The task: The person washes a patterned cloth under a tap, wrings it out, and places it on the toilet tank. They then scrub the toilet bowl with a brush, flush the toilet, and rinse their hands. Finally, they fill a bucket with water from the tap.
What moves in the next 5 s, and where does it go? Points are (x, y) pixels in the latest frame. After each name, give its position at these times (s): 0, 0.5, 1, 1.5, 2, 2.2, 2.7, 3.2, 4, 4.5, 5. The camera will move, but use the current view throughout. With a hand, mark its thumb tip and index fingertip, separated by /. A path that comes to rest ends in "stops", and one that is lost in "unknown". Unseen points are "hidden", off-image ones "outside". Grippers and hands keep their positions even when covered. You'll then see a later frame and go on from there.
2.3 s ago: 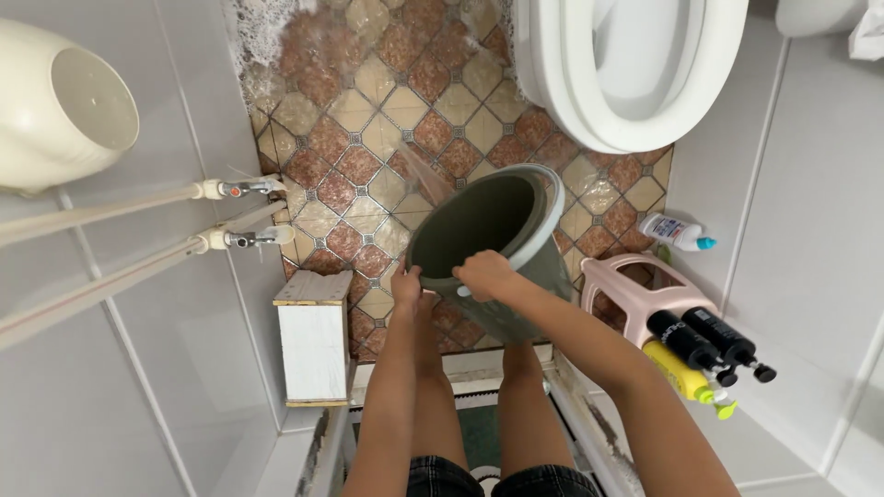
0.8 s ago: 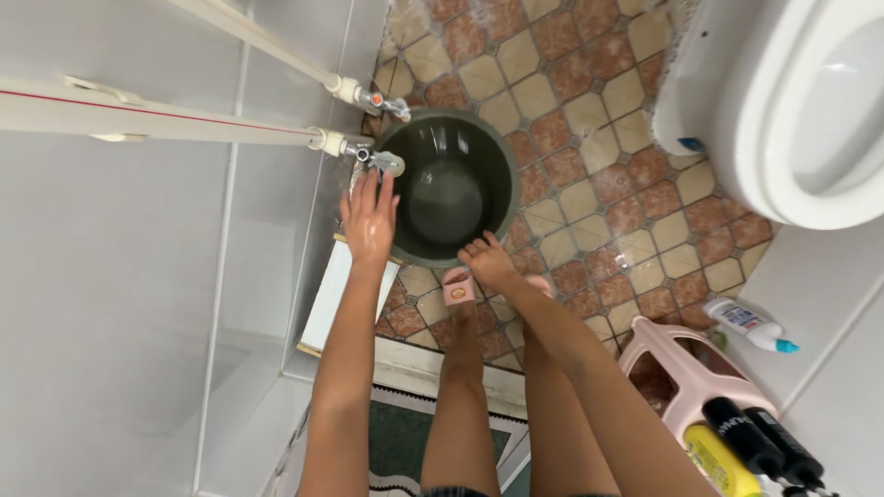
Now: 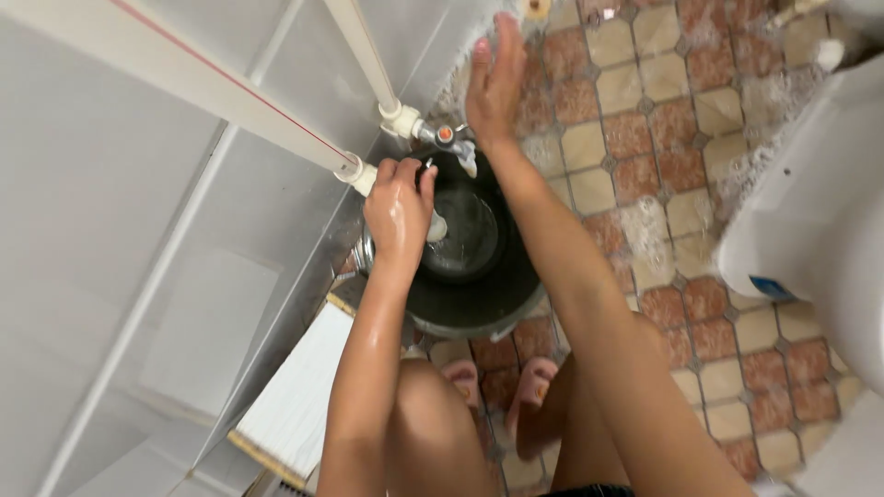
chrome tap lever with dark cap: (421, 171) (407, 200) (407, 200) (407, 200) (407, 200) (407, 200) (407, 200) (407, 200) (407, 200) (404, 204) (409, 210)
left hand: (434, 170)/(417, 166) (433, 255)/(430, 250) (409, 199)/(434, 202) (461, 192)/(457, 188) (393, 247)/(392, 214) (386, 245)/(379, 209) (389, 242)/(373, 211) (393, 239)/(383, 207) (473, 235)/(454, 240) (463, 197)/(446, 194) (467, 253)/(459, 218)
right hand: (475, 47)/(491, 18) (482, 181)/(475, 184) (426, 187)/(415, 184) (461, 233)/(454, 218) (433, 206)/(425, 205) (410, 193)/(397, 199) (438, 244)/(442, 239) (439, 177)/(423, 174) (467, 272)/(469, 260) (478, 313)/(467, 303) (473, 320)/(468, 314)

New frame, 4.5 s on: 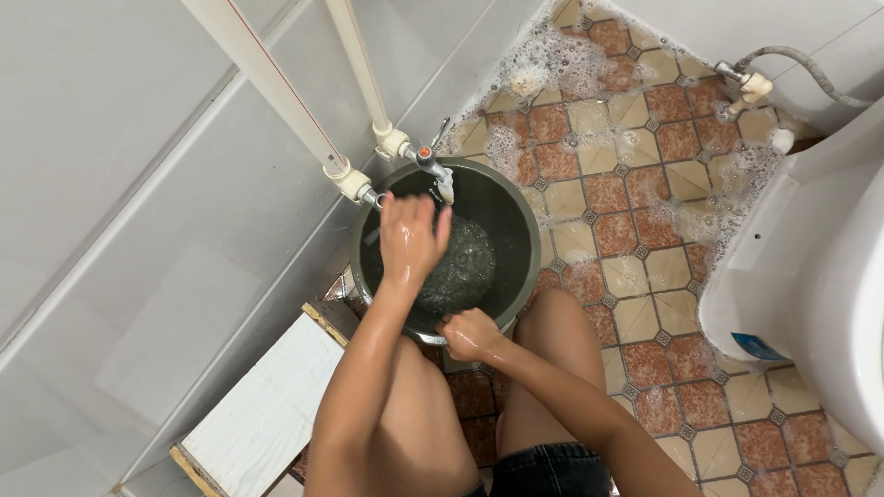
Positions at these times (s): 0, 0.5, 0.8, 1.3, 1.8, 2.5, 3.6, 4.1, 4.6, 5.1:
dark green plastic bucket: (446, 251) (446, 254) (465, 260) (638, 462) outside outside outside (500, 308) (503, 300) (511, 307)
chrome tap lever with red cap: (425, 153) (425, 153) (425, 153) (425, 153) (425, 153) (425, 153) (425, 153) (425, 153) (419, 180) (435, 171)
left hand: (438, 204)/(423, 200) (441, 264)/(435, 228) (449, 345)/(438, 289) (507, 434)/(518, 356) outside outside (566, 459)/(551, 390) (464, 268)/(450, 223) (471, 192)/(448, 164) (465, 227)/(457, 186)
right hand: (454, 343)/(444, 332) (449, 350)/(444, 344) (467, 356)/(465, 357) outside outside outside outside (481, 387)/(476, 395) (487, 375)/(466, 366) (496, 394)/(479, 387)

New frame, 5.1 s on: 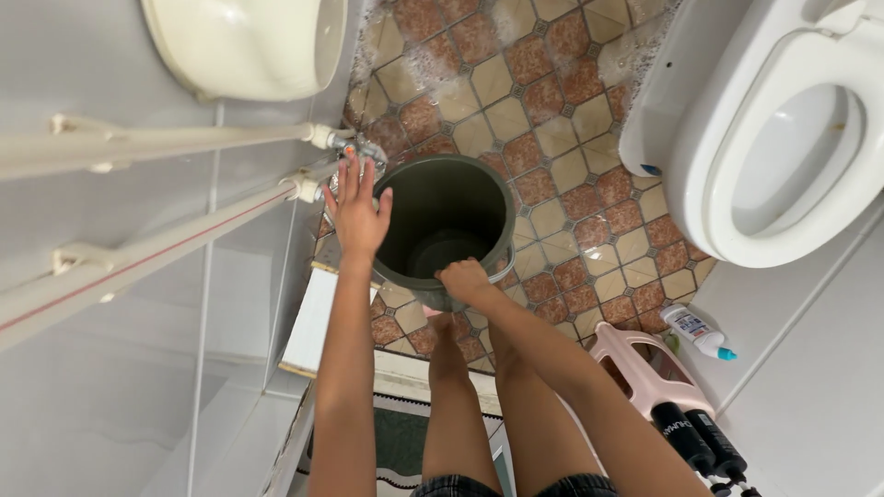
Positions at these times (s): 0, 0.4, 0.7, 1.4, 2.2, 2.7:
dark green plastic bucket: (442, 228) (411, 219) (401, 194) (394, 190) stops
left hand: (388, 194)/(370, 163) (377, 271)/(348, 249) (389, 265)/(360, 243) (421, 284)/(400, 268) (578, 385)/(581, 399) (799, 466)/(882, 430)
right hand: (450, 279)/(439, 276) (444, 279)/(441, 276) (432, 262)/(429, 259) (443, 268)/(443, 264) (703, 419)/(712, 430) (788, 444)/outside

